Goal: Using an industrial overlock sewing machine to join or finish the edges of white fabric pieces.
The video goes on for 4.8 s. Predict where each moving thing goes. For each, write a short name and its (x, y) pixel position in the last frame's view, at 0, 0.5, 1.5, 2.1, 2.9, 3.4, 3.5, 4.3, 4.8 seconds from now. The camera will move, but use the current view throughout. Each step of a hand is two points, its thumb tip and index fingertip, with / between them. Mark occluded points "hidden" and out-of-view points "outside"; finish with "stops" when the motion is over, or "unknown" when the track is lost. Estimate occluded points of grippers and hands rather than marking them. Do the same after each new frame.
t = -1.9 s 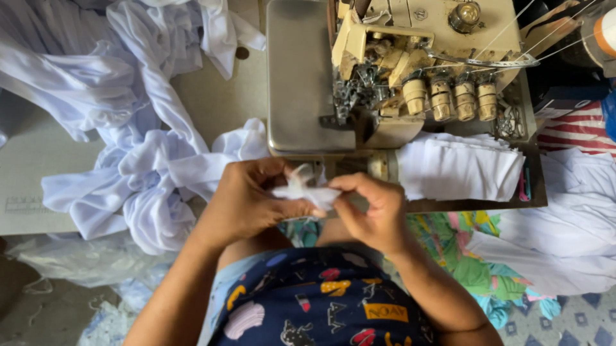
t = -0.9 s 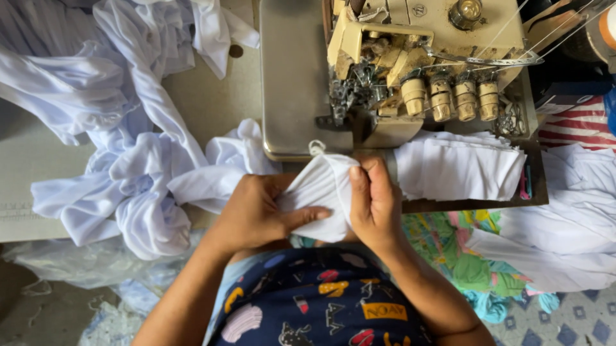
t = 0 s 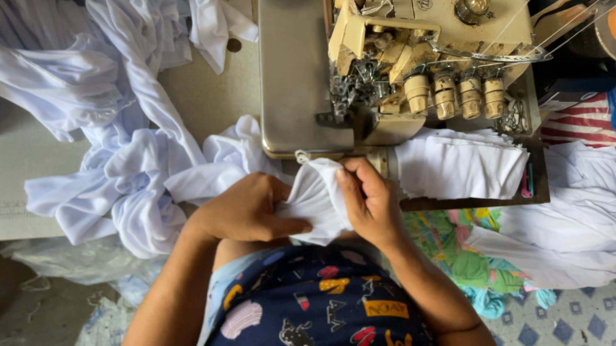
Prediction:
white garment with sleeves: (207, 181) (191, 176) (208, 172) stops
left hand: (307, 226)/(274, 223) (298, 182)/(293, 157) (349, 95)/(355, 71) (347, 95)/(355, 72) (397, 113)/(375, 92) (386, 84)/(372, 89) (388, 83)/(372, 88) (386, 85)/(381, 82) (381, 82)/(374, 73)
right hand: (344, 173)/(338, 177) (369, 168)/(374, 164) (415, 90)/(415, 86) (411, 85)/(411, 80) (448, 115)/(477, 95) (456, 108)/(477, 92) (448, 121)/(467, 106) (398, 97)/(437, 75) (408, 90)/(439, 80)

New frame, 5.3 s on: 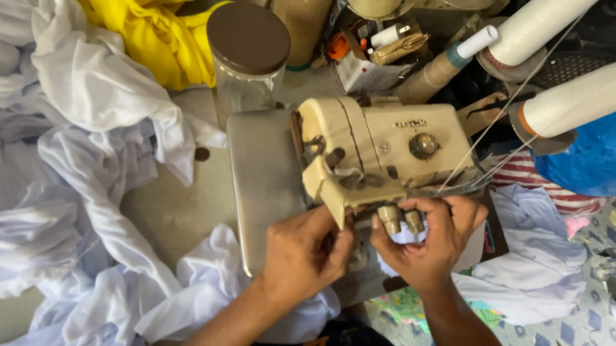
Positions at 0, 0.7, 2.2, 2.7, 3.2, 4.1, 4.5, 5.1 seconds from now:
white garment with sleeves: (188, 298) (188, 298) (188, 298) (188, 298) (211, 298) (220, 309) (247, 297) (211, 303)
left hand: (346, 226)/(341, 229) (353, 218)/(349, 207) (241, 315)/(237, 315) (267, 319)/(258, 312) (196, 328)/(203, 318) outside (293, 248)/(297, 232) (347, 300)/(342, 262)

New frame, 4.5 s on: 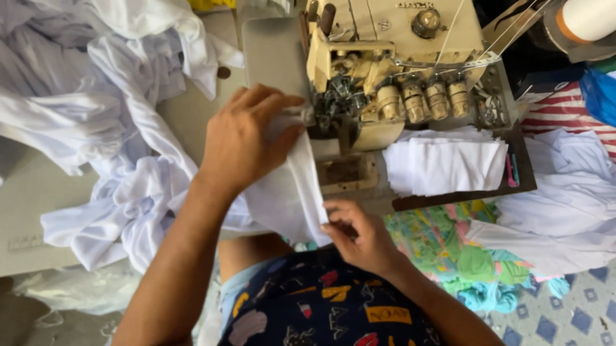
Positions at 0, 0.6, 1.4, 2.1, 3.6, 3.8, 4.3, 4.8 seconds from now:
white garment with sleeves: (260, 192) (227, 188) (221, 181) (217, 174) (231, 169) (238, 180) (230, 188) (229, 173)
left hand: (295, 128)/(297, 110) (343, 178)/(339, 142) (324, 164)/(316, 133) (307, 141)/(311, 105) (299, 125)/(311, 115) (286, 114)/(297, 97) (339, 196)/(351, 158) (273, 220)/(276, 185)
right hand: (321, 225)/(327, 214) (316, 254)/(311, 249) (340, 240)/(331, 234) (342, 236)/(331, 230) (336, 163)/(337, 145) (357, 177)/(359, 161) (395, 185)/(382, 180) (353, 194)/(355, 185)

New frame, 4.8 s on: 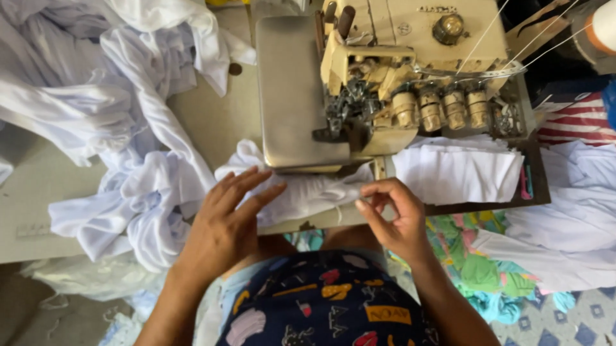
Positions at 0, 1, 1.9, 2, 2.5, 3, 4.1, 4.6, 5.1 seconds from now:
white garment with sleeves: (236, 173) (225, 193) (227, 189) (241, 194) (224, 194) (180, 200) (239, 202) (216, 189) (224, 189)
left hand: (279, 225)/(283, 190) (327, 206)/(319, 209) (303, 189)/(302, 176) (273, 192)/(263, 173) (208, 206)/(200, 200) (254, 188)/(255, 196) (297, 118)/(278, 90) (324, 152)/(323, 127) (418, 220)/(416, 206)
right hand: (361, 202)/(364, 193) (317, 214)/(331, 207) (379, 172)/(377, 166) (386, 168)/(391, 160) (328, 277)/(331, 281) (258, 239)/(270, 177) (320, 251)/(314, 233) (324, 257)/(311, 251) (382, 257)/(376, 244)

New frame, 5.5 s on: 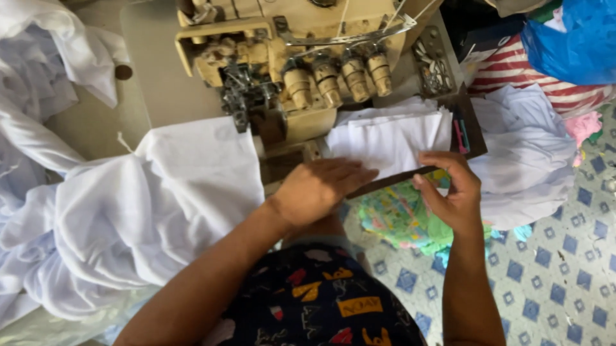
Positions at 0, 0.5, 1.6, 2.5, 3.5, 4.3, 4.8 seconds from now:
white fabric cuff strip: (395, 144) (402, 143) (405, 158) (402, 145) (252, 193) (255, 190) (255, 188)
left hand: (356, 181)/(372, 173) (370, 164)/(379, 164) (369, 190)/(385, 175) (369, 152)/(371, 142) (238, 138)/(233, 112) (279, 179)/(255, 124) (255, 258)/(272, 230)
right hand: (415, 178)/(424, 161) (409, 179)/(421, 150) (456, 160)/(450, 156) (441, 136)/(447, 125) (270, 242)/(274, 191) (271, 239)/(274, 230) (288, 257)/(293, 244)

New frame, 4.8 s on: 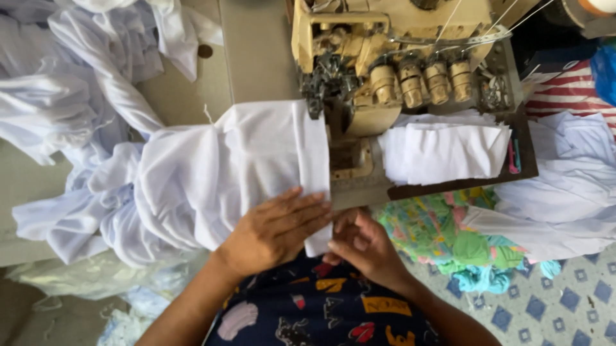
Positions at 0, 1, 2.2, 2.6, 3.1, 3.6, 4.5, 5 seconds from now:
white garment with sleeves: (197, 183) (197, 182) (193, 177) (194, 173) (192, 162) (184, 168) (190, 183) (196, 185)
white fabric cuff strip: (314, 173) (316, 179) (319, 176) (323, 164) (303, 98) (257, 35) (304, 184) (295, 181)
left hand: (310, 237)/(328, 215) (321, 265)/(327, 250) (307, 156)/(325, 149) (309, 190)/(333, 170) (302, 168)/(312, 165) (282, 91)/(287, 86) (272, 200)/(274, 181) (275, 201)/(267, 173)
right hand: (330, 245)/(337, 234) (337, 258)/(356, 245) (329, 251)/(317, 245) (335, 249)/(328, 250) (323, 161)/(319, 162) (362, 185)/(365, 181) (487, 91)/(490, 84) (474, 34)/(467, 35)

